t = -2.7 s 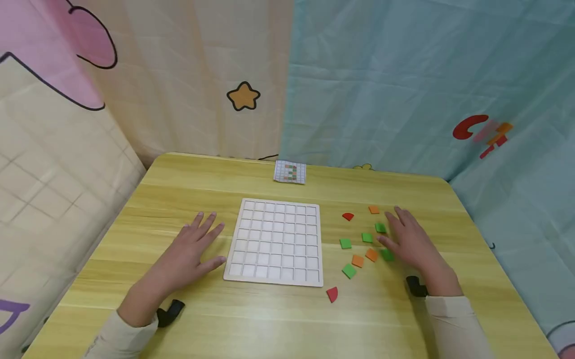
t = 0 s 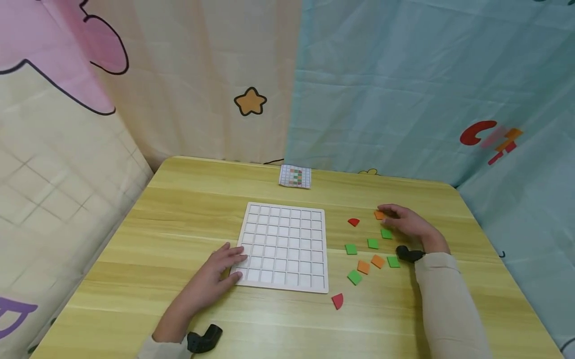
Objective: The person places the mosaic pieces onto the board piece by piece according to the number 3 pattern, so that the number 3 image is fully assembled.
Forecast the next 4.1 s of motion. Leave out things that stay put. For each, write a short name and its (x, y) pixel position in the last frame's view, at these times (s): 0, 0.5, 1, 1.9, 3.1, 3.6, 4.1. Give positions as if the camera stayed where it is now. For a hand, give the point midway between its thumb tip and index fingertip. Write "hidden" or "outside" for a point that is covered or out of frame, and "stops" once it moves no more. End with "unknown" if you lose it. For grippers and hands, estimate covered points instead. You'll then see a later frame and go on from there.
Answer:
orange square tile: (379, 214) (379, 215) (379, 215) (380, 215) (376, 212) (362, 206) (343, 207)

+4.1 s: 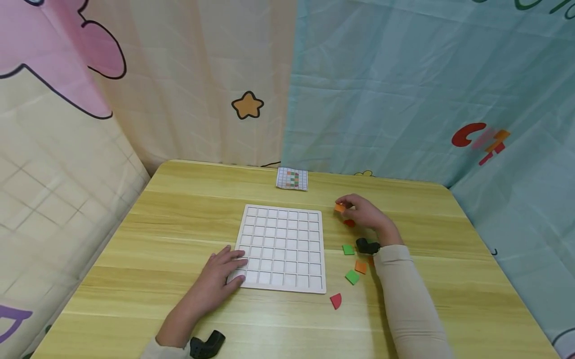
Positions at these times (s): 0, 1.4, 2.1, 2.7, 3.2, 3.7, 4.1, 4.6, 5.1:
orange square tile: (340, 207) (288, 207) (271, 215) (271, 220) stops
right hand: (339, 208) (285, 208) (269, 216) (268, 222) (269, 223) (268, 223) (268, 221) (276, 211) (301, 212)

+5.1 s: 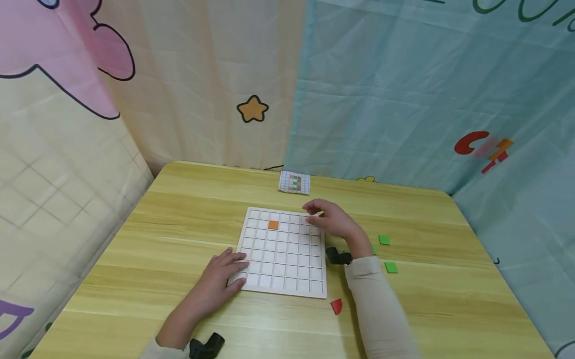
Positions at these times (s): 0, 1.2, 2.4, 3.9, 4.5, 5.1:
green square tile: (384, 240) (384, 240) (383, 240) (384, 239) (383, 236) (371, 232)
right hand: (303, 215) (379, 227) (383, 239) (382, 239) (381, 237) (370, 231)

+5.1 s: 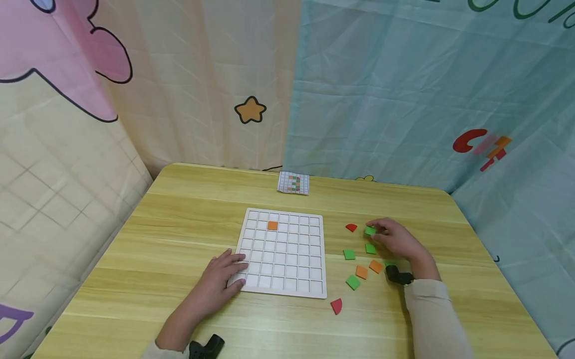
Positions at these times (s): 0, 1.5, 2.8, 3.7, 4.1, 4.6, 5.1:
green square tile: (370, 231) (320, 222) (289, 221) (283, 227) stops
right hand: (369, 231) (319, 223) (287, 223) (280, 227) (280, 228) (282, 226) (294, 218)

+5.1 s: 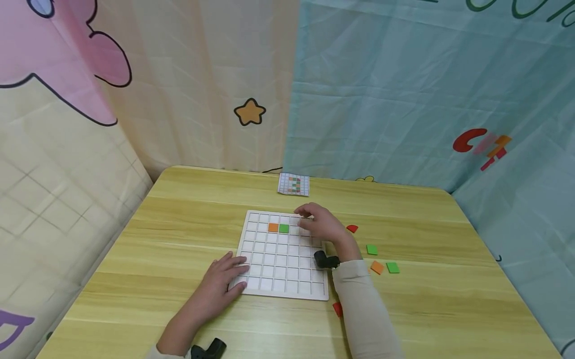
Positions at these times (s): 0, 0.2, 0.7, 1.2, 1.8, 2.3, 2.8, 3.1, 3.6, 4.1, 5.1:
red quarter-circle tile: (352, 228) (352, 228) (352, 228) (352, 228) (352, 228) (351, 227) (350, 228) (351, 228) (350, 226) (341, 220) (307, 219)
right hand: (295, 219) (306, 218) (338, 222) (350, 226) (351, 228) (349, 228) (350, 229) (349, 229) (349, 228) (339, 221) (304, 221)

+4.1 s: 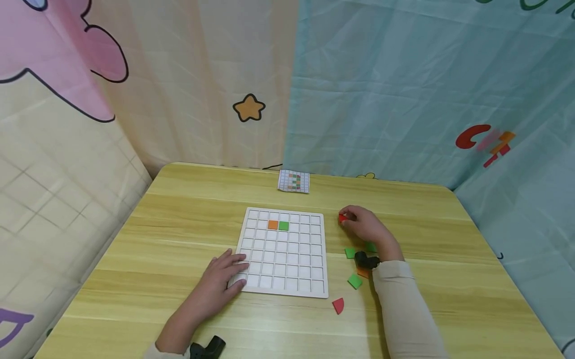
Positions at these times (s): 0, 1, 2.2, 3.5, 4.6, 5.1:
red quarter-circle tile: (341, 218) (307, 217) (293, 226) stops
right hand: (340, 219) (304, 219) (290, 228) (292, 229) (335, 239) (343, 249)

